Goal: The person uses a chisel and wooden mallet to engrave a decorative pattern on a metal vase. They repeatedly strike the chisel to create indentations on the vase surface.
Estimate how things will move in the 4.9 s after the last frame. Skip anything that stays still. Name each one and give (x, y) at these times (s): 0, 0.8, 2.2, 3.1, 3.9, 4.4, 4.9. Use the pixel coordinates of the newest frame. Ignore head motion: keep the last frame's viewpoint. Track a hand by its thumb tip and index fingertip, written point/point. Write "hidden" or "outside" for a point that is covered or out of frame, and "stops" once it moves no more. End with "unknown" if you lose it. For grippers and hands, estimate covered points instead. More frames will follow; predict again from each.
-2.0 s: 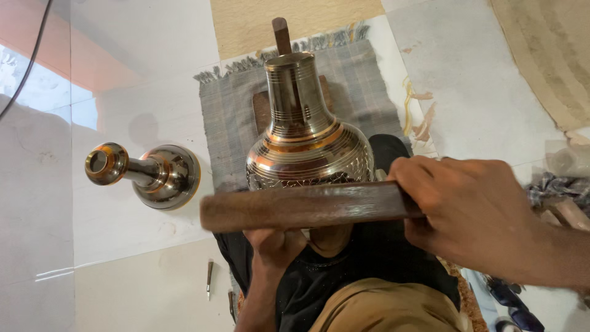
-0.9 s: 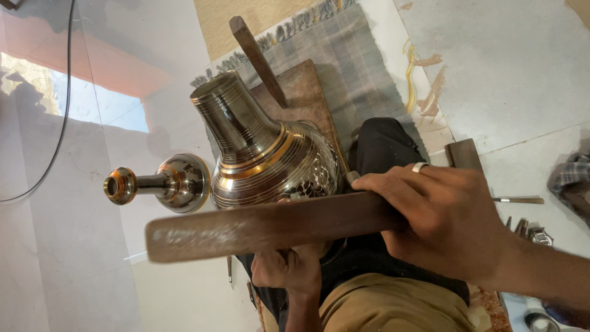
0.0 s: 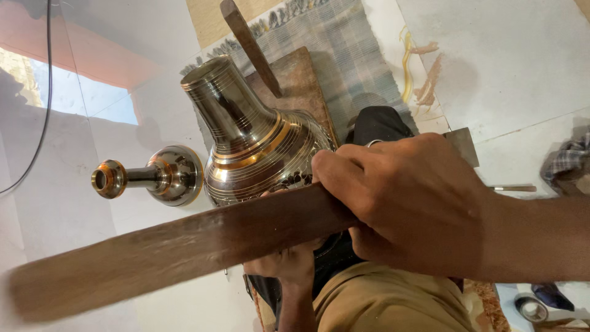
wooden mallet stick: (217, 240) (220, 235) (275, 199) (237, 209) (260, 198) (281, 197) (272, 187)
left hand: (295, 227)/(275, 199) (289, 215)/(282, 214) (283, 219)/(279, 203) (288, 220)/(276, 210) (290, 213)/(283, 210) (286, 214)/(287, 201) (283, 217)/(286, 204)
right hand: (356, 221)/(332, 177) (369, 212)/(340, 172) (393, 200)/(378, 169) (376, 195)/(369, 173) (384, 210)/(371, 189) (390, 203)/(381, 175) (389, 211)/(378, 183)

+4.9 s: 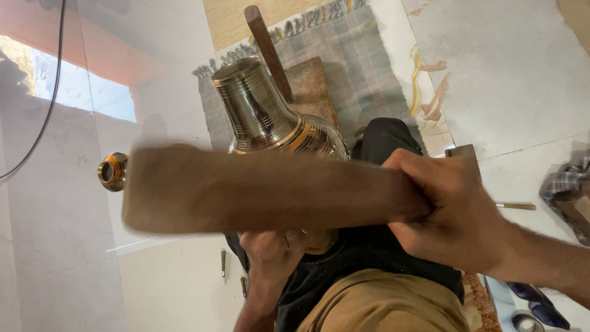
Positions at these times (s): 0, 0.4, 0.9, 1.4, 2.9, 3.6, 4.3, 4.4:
wooden mallet stick: (286, 192) (303, 198) (321, 194) (358, 191) (416, 179) (454, 160) (382, 172) (423, 161)
left hand: (290, 223)/(294, 210) (292, 221)/(295, 215) (293, 225)/(302, 209) (297, 229)/(311, 206) (292, 220)/(320, 184) (294, 221)/(319, 186) (297, 217)/(323, 186) (293, 220)/(317, 185)
right hand: (398, 223)/(390, 196) (408, 214)/(397, 185) (392, 226)/(389, 189) (411, 230)/(406, 188) (440, 215)/(435, 191) (427, 200)/(435, 187) (422, 217)/(421, 188) (411, 195)/(417, 175)

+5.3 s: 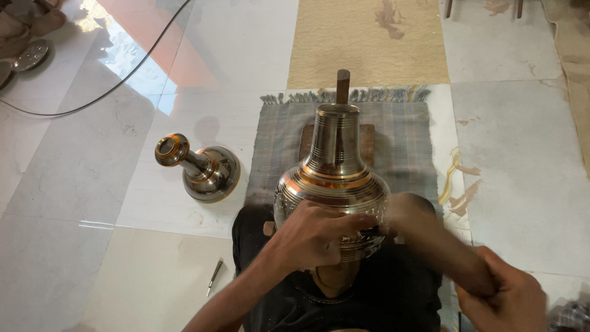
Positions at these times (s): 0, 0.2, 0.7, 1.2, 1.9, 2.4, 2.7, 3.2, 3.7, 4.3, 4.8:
wooden mallet stick: (442, 247) (456, 252) (470, 256) (442, 263) (442, 263) (467, 285) (468, 272) (517, 321) (438, 286) (420, 274) (431, 269)
dark-handled engraving chisel: (367, 231) (370, 235) (369, 238) (365, 237) (371, 243) (376, 248) (376, 247) (376, 251) (372, 249) (373, 224) (380, 237)
left hand: (335, 240)/(375, 218) (340, 240)/(377, 220) (338, 244)/(375, 224) (334, 241)/(371, 229) (343, 234)/(381, 230) (336, 238)/(386, 234) (343, 234)/(389, 234) (347, 234)/(394, 236) (348, 235)/(388, 242) (354, 231)/(385, 210) (353, 234)/(400, 228)
right hand: (462, 290)/(465, 262) (461, 285)/(472, 256) (460, 277)/(471, 256) (465, 310)/(471, 285) (449, 296)/(452, 281) (432, 297)/(441, 292) (440, 285)/(451, 282) (432, 296)/(448, 311) (439, 300)/(445, 279) (397, 308)/(415, 292) (412, 312)/(431, 310)

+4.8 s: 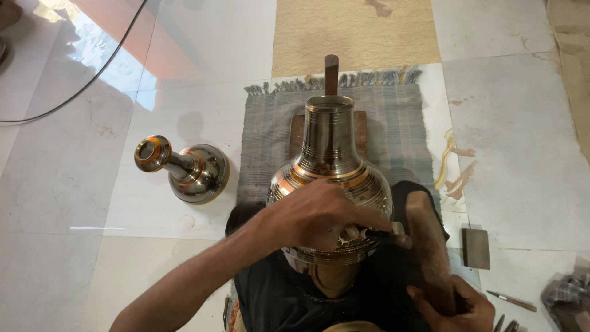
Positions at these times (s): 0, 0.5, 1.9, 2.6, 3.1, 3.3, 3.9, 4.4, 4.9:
wooden mallet stick: (431, 254) (450, 265) (527, 314) (437, 263) (524, 310) (522, 316) (431, 259) (498, 287) (473, 285)
dark-handled engraving chisel: (378, 236) (384, 240) (389, 239) (390, 235) (385, 242) (385, 244) (391, 238) (385, 242) (386, 245)
left hand: (350, 234)/(398, 226) (337, 226)/(392, 225) (348, 231)/(406, 232) (355, 224)/(404, 224) (347, 225)/(399, 231) (350, 223)/(398, 235) (355, 235)/(408, 232) stops
right hand: (414, 297)/(433, 294) (446, 292)/(459, 278) (468, 287)/(478, 276) (427, 295)/(439, 285) (453, 284)/(460, 284) (451, 285)/(459, 281) (417, 291)/(433, 292) (436, 284)/(455, 283) (431, 285)/(443, 286)

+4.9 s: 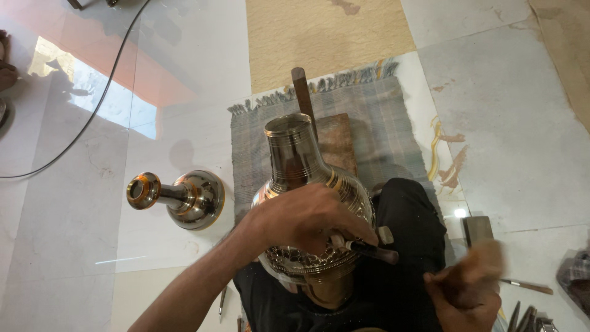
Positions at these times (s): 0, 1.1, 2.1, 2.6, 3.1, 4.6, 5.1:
wooden mallet stick: (474, 274) (412, 252) (506, 279) (438, 262) (425, 270) (431, 263) (401, 250)
dark-handled engraving chisel: (364, 249) (359, 235) (362, 245) (363, 245) (364, 249) (363, 249) (362, 237)
left hand: (335, 239)/(378, 239) (325, 244)/(360, 222) (321, 248)/(368, 234) (321, 243)/(369, 233) (323, 236)/(371, 236) (327, 244)/(371, 238) (327, 250)/(373, 222)
right hand: (431, 280)/(443, 280) (402, 284)/(419, 274) (432, 273)/(449, 273) (431, 286)/(443, 268) (428, 287)/(438, 273) (424, 284)/(432, 266) (404, 275)/(411, 265)

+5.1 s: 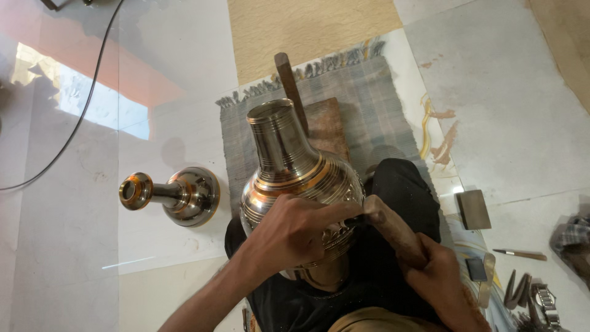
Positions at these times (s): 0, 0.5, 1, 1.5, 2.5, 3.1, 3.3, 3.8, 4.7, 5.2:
wooden mallet stick: (396, 232) (471, 218) (412, 227) (410, 236) (431, 243) (469, 237) (441, 241) (418, 238) (418, 238) (460, 261)
dark-handled engraving chisel: (350, 220) (351, 218) (349, 221) (350, 226) (353, 228) (351, 225) (352, 226) (351, 225) (352, 228) (278, 165)
left hand: (316, 236)/(359, 205) (310, 239)/(349, 207) (313, 240)/(349, 206) (306, 239)/(349, 213) (309, 237)/(355, 213) (305, 230)/(350, 214) (310, 234)/(354, 215) (307, 233)/(354, 213) (309, 234)/(358, 216) (289, 172)/(293, 160)
right hand: (401, 257)/(408, 247) (429, 238)/(437, 235) (432, 257)/(436, 230) (424, 261)/(430, 244) (425, 260)/(428, 237) (423, 254)/(431, 247) (422, 256)/(429, 243) (429, 260)/(440, 238) (424, 267)/(437, 243) (415, 277)/(421, 253)

